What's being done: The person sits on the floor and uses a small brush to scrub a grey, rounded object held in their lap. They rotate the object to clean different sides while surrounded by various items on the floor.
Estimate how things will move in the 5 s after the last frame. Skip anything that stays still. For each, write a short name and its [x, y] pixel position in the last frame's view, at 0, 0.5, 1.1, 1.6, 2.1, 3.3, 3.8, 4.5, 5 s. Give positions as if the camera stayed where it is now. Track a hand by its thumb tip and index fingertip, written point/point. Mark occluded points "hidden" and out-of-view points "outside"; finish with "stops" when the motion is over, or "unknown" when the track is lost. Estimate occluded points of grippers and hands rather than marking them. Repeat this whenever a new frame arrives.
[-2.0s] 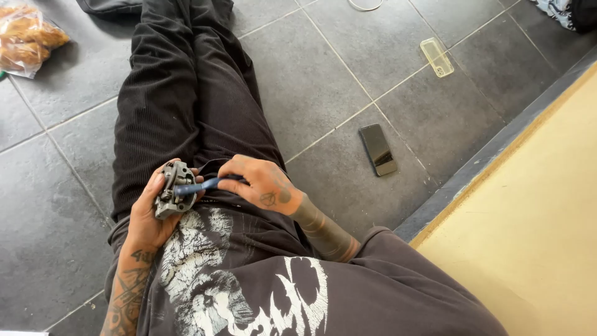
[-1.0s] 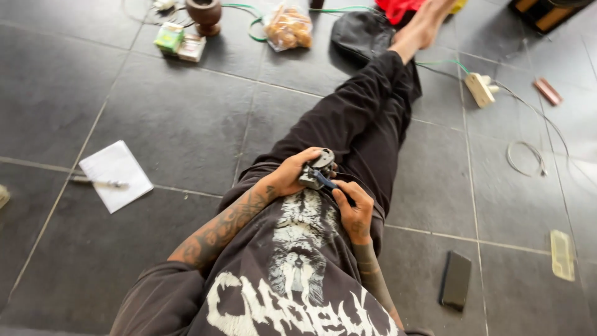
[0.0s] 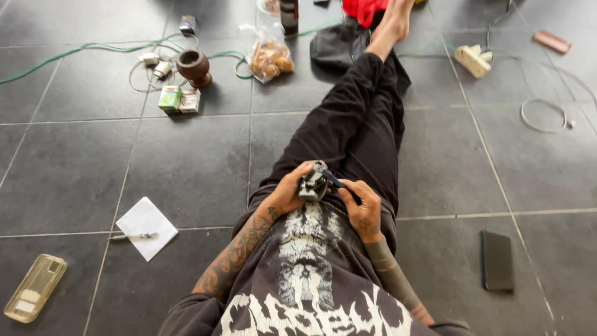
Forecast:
small dark blue brush: [338, 183] [340, 180] [333, 190] [338, 188] [336, 181] [338, 180] [337, 181] [345, 190] [350, 184]
left hand: [313, 165]/[323, 162] [314, 166]/[324, 164] [314, 166]/[322, 165] [314, 166]/[323, 165] [313, 168]/[321, 165] [312, 168]/[322, 166] [312, 168]/[322, 166] [298, 168]/[309, 155] [296, 158]/[318, 160]
right hand: [339, 189]/[339, 182] [343, 185]/[340, 176] [335, 194]/[332, 185] [340, 192]/[337, 183] [342, 188]/[341, 180] [343, 186]/[342, 179] [343, 188]/[340, 181] [348, 195]/[347, 186] [355, 192]/[355, 183]

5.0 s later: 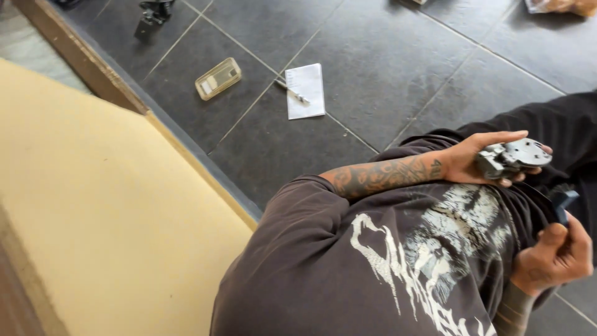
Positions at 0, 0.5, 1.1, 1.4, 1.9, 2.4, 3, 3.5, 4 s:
grey rounded metal part: [513, 158] [522, 161] [511, 192] [518, 185] [513, 176] [508, 171] [507, 178] stops
small dark blue brush: [562, 209] [557, 207] [558, 213] [567, 215] [530, 208] [529, 204] [548, 204] [543, 204] [541, 203]
left hand: [525, 132]/[550, 154] [512, 141]/[523, 152] [524, 186]/[539, 178] [523, 172]/[541, 168] [535, 156]/[540, 164] [529, 149]/[529, 172] [531, 160]/[536, 168] stops
right hand: [563, 224]/[565, 213] [558, 223]/[562, 212] [561, 224]/[562, 215] [565, 226]/[565, 216] [535, 214]/[540, 204] [533, 211]/[538, 202] [544, 215]/[551, 210] [536, 214]/[543, 210] [537, 214]/[541, 210]

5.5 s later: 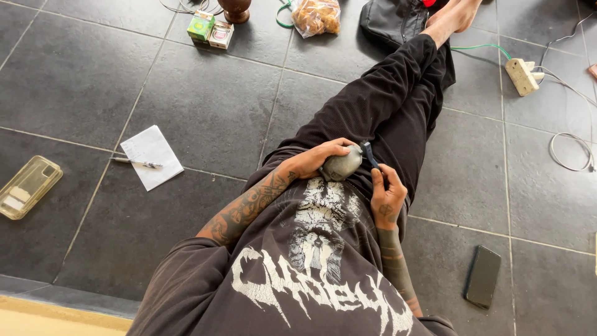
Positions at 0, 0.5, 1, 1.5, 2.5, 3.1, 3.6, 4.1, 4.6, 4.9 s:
left hand: [349, 148]/[358, 147] [349, 148]/[358, 148] [350, 148]/[358, 147] [349, 148]/[356, 148] [349, 150]/[357, 149] [356, 157]/[362, 153] [353, 149]/[360, 148] [352, 146]/[358, 146] [345, 139]/[350, 145] [348, 163]/[358, 148]

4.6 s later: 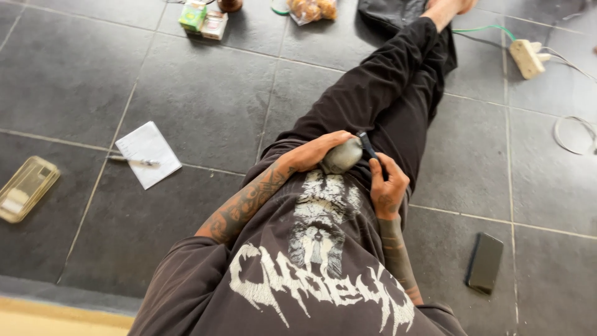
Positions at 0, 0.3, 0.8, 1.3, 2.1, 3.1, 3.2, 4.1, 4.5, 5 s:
small dark blue brush: [370, 151] [372, 156] [369, 154] [373, 154] [365, 159] [364, 159] [366, 155] [360, 163] [369, 153] [368, 152]
left hand: [343, 129]/[349, 135] [347, 154]/[356, 138] [347, 132]/[355, 134] stops
right hand: [374, 157]/[375, 153] [372, 160]/[373, 155] [372, 159]/[372, 153] [379, 161]/[375, 156] [370, 165]/[367, 160] [371, 165]/[366, 160] [371, 163]/[368, 159] [358, 169]/[360, 163] [371, 161]/[369, 157] [371, 158]/[367, 154]

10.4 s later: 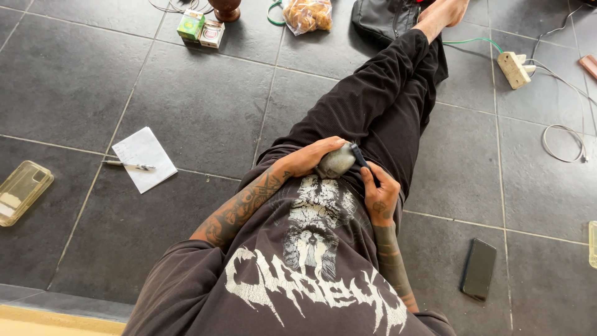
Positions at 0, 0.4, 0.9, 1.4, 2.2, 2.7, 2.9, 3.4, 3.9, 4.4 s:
small dark blue brush: [363, 162] [364, 163] [365, 163] [362, 162] [364, 158] [365, 159] [364, 158] [365, 162] [372, 162] [381, 160]
left hand: [341, 136]/[345, 141] [341, 137]/[348, 140] [340, 136]/[349, 140] [340, 135]/[349, 139] [338, 138]/[341, 138] [337, 148]/[350, 141] [342, 142]/[354, 141] [342, 140]/[350, 142] [335, 143]/[346, 143] [345, 141]/[355, 143]
right hand: [363, 168]/[363, 163] [364, 167]/[364, 162] [366, 167]/[365, 163] [360, 166]/[360, 161] [367, 164]/[367, 160] [369, 168]/[369, 162] [368, 166]/[369, 160] [366, 165]/[368, 163] [371, 163]/[372, 159] [381, 163]/[383, 158]

